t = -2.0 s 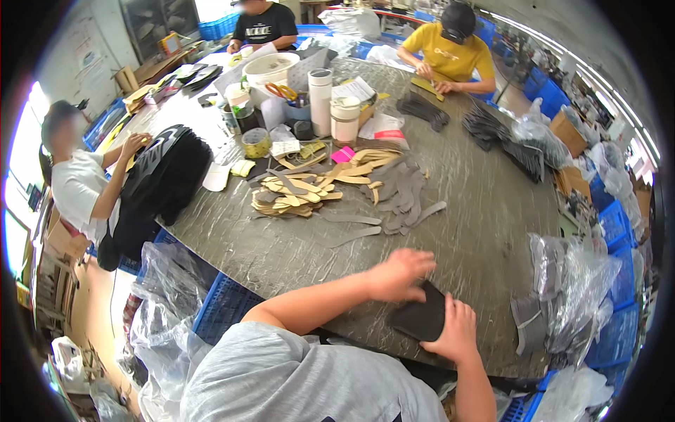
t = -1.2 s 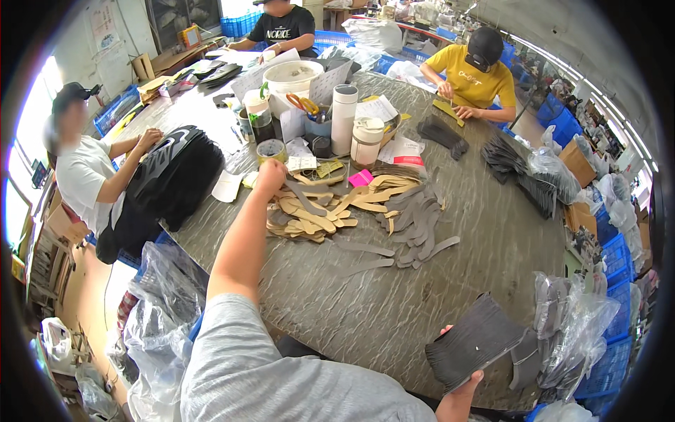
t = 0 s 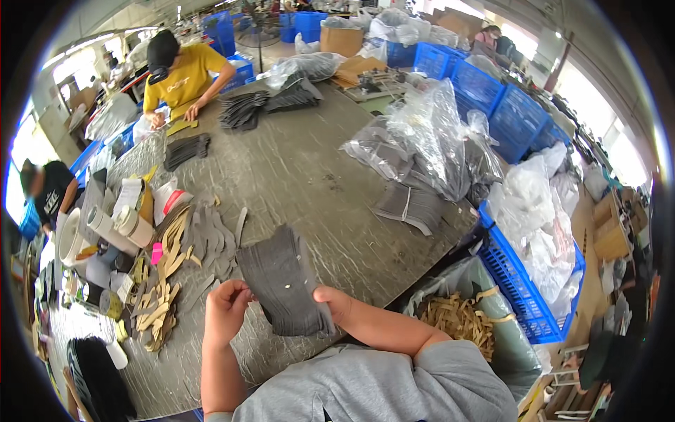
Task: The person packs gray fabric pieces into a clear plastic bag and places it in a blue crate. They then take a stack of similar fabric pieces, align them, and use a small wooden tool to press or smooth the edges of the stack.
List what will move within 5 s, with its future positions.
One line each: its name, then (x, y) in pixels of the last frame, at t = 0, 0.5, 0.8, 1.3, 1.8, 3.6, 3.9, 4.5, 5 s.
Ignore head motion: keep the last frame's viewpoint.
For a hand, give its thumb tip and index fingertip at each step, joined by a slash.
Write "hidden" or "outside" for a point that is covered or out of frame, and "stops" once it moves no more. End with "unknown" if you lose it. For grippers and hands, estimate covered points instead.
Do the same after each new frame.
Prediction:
stack of dark gray fabric pieces: (283, 283) (295, 289) (297, 262) (283, 334) (301, 269) (284, 252) (285, 250) (341, 237) (341, 237)
clear plastic bag: (524, 200) (524, 200) (524, 200) (524, 200) (524, 200) (524, 200) (528, 200) (469, 202) (366, 244)
crumpled translucent plastic bag: hidden hidden hidden hidden hidden hidden hidden (534, 236) (442, 239)
thin rubber band: (247, 293) (241, 276) (289, 279) (290, 338) (297, 266) hidden hidden hidden hidden
left hand: (248, 293)/(248, 291) (202, 251)/(223, 257) (258, 307)/(258, 297) (289, 289)/(290, 290) (276, 295)/(277, 287) (289, 284)/(255, 245) (289, 283)/(258, 244) (341, 262)/(336, 239) (330, 268)/(326, 251)
right hand: (315, 292)/(270, 292) (324, 324)/(296, 267) (314, 293)/(310, 240) (316, 351)/(260, 320) (318, 303)/(313, 248) (498, 187)/(509, 176) (554, 210)/(552, 211) (385, 273)/(382, 265) (410, 263)/(433, 227)

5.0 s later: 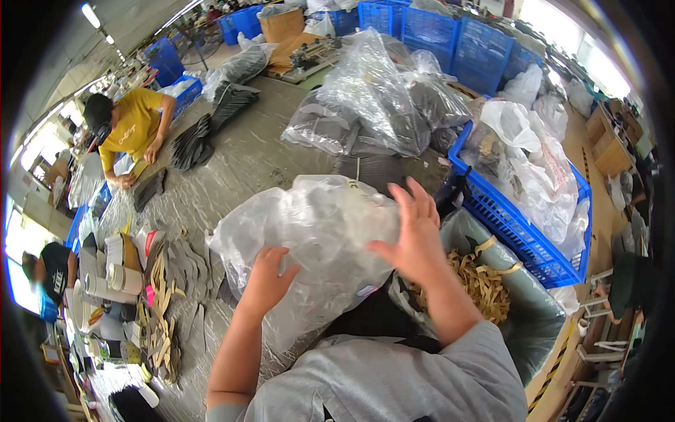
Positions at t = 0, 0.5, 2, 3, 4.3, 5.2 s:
stack of dark gray fabric pieces: (264, 249) (264, 249) (264, 249) (239, 291) (283, 258) (283, 258)
clear plastic bag: (306, 243) (297, 254) (224, 234) (201, 200) (245, 214) (274, 187)
crumpled translucent plastic bag: (359, 227) (349, 231) (477, 138) (486, 137) stops
left hand: (294, 270)/(286, 254) (259, 290)/(265, 281) (177, 280)/(186, 275) (199, 223)/(185, 213) (284, 255)/(283, 227) (249, 252)/(247, 249)
right hand: (366, 248)/(381, 201) (392, 229)/(385, 218) (472, 174)/(474, 179) (265, 284)/(221, 278) (281, 204)/(264, 188) (303, 189)/(287, 179)

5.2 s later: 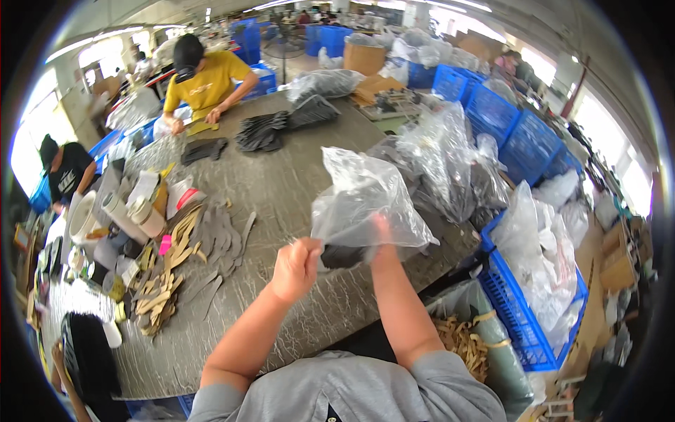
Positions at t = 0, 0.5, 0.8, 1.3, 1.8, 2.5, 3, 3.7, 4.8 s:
stack of dark gray fabric pieces: (344, 249) (344, 249) (344, 249) (366, 185) (354, 208) hidden hidden hidden hidden
banded bundle of gray fabric pieces: (415, 226) (415, 226) (415, 226) (415, 226) (401, 227) (372, 228) (317, 218) (329, 237) (310, 296)
clear plastic bag: (367, 203) (339, 238) (349, 214) (350, 222) (367, 216) (332, 204) (336, 208) (301, 198) (299, 280)
large clear bag of dark fabric pieces: (441, 158) (441, 158) (441, 158) (441, 158) (441, 158) (441, 158) (441, 158) (441, 158) (464, 201)
left hand: (312, 246)/(314, 242) (337, 331)/(349, 318) (331, 310)/(331, 271) (340, 312)/(347, 309) (311, 229)/(323, 225) (314, 218)/(320, 192) (290, 232)/(295, 208) (269, 238)/(262, 181) (248, 248)/(256, 251)
right hand: (372, 214)/(357, 201) (324, 224)/(334, 198) (338, 186)/(357, 178) (341, 193)/(371, 190) (410, 228)/(415, 203) (393, 223)/(368, 224) (315, 189)/(329, 178) (334, 163)/(328, 159) (506, 174)/(497, 166)

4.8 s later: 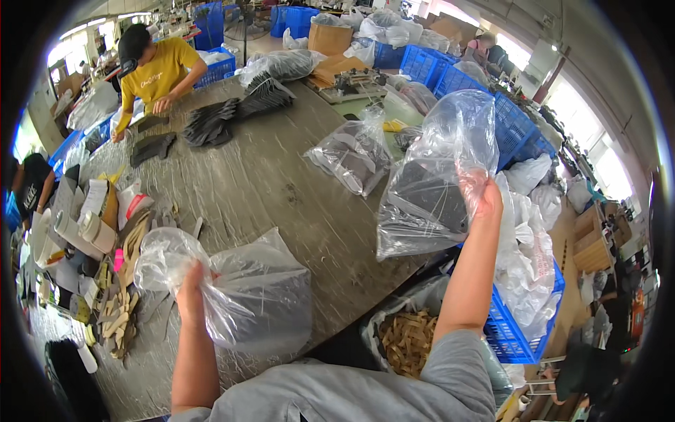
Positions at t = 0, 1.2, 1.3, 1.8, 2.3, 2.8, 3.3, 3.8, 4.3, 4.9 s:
banded bundle of gray fabric pieces: (264, 311) (233, 344) hidden hidden hidden hidden hidden hidden hidden hidden
clear plastic bag: (251, 293) (230, 305) (227, 308) (232, 307) (239, 329) (251, 313) (236, 295) (280, 336) stops
large clear bag of dark fabric pieces: (432, 195) (295, 294) (297, 295) (305, 284) (262, 266) (213, 243) (360, 178) (260, 242) (304, 249) (308, 243)
left hand: (193, 265)/(203, 266) (250, 288)/(244, 254) (242, 294)/(234, 260) (276, 313)/(286, 291) (262, 320)/(276, 277) (267, 313)/(270, 300) (188, 235)/(193, 216) (209, 268)/(209, 256) (246, 297)/(248, 279) (275, 265)/(271, 254)
right hand: (480, 164)/(470, 153) (285, 288)/(295, 252) (284, 303)/(302, 239) (273, 263)/(274, 264) (258, 275)/(254, 254) (291, 195)/(287, 199) (286, 204)/(276, 217) (216, 288)/(229, 276) (263, 289)/(258, 275) (275, 280)/(276, 256)

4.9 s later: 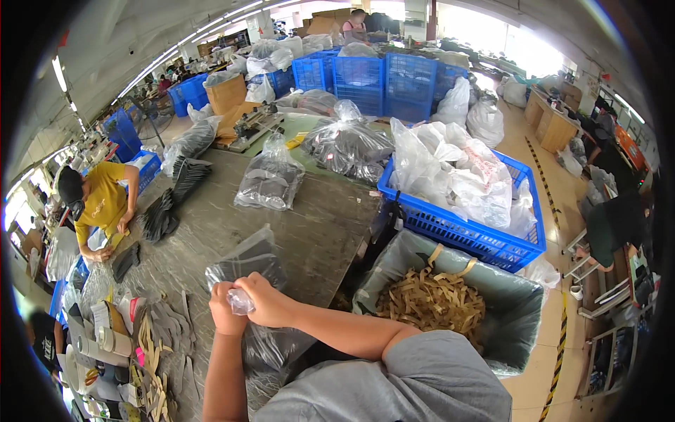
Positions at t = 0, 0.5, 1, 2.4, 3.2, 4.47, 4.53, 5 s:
clear plastic bag: (274, 348) (256, 345) (261, 342) (265, 343) (274, 344) (340, 283) (349, 275) (427, 256)
large clear bag of dark fabric pieces: (249, 262) (237, 263) (240, 266) (244, 268) (240, 268) (376, 229) (390, 227) (448, 220)
left hand: (243, 294)/(235, 286) (242, 309)/(236, 290) (237, 306)/(234, 292) (248, 306)/(246, 295) (251, 313)/(220, 295) (328, 251)/(326, 226) (342, 243)/(338, 221) (421, 227)/(409, 217)
right hand: (248, 304)/(237, 285) (242, 300)/(242, 286) (262, 316)/(250, 311) (264, 318)/(273, 308) (331, 247)/(336, 249) (464, 250)/(461, 248) (470, 273)/(466, 272) (473, 233)/(475, 217)

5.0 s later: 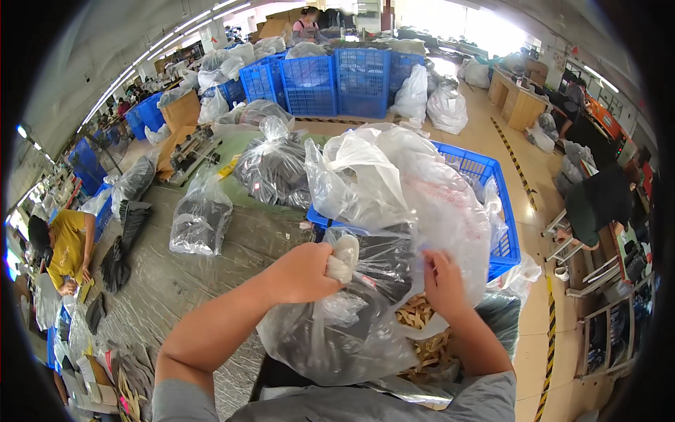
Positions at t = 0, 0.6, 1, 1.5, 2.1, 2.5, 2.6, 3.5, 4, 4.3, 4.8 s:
clear plastic bag: (335, 335) (348, 327) (380, 220) (473, 200) (473, 200) hidden hidden hidden hidden hidden hidden
large clear bag of dark fabric pieces: (382, 264) (418, 265) (441, 199) (433, 166) (433, 166) hidden hidden hidden hidden hidden hidden
white plastic bag with red print: (438, 206) (432, 192) (469, 246) (461, 178) (456, 183) (479, 171) (482, 183) (452, 174) (421, 198) stops
small clear bag of gray fabric pieces: (201, 218) (201, 218) (201, 218) (201, 218) (201, 218) (201, 218) (201, 218) (201, 218) (201, 218) (207, 219) (205, 260)
left hand: (341, 283)/(329, 268) (374, 272)/(360, 253) (421, 155)/(403, 167) (412, 266)/(417, 235) (270, 332)/(270, 319) (249, 345)/(249, 335) (241, 344)/(241, 335) (236, 363)/(234, 353) outside unknown
right hand: (420, 269)/(424, 248) (461, 222)/(462, 214) (488, 201)/(485, 193) (500, 188)/(505, 180) (488, 225)/(490, 215) (555, 126)/(554, 123) (574, 150)/(570, 147) (450, 191)/(451, 172) (365, 210)/(366, 199) (226, 243)/(231, 223) (239, 298)/(233, 285)

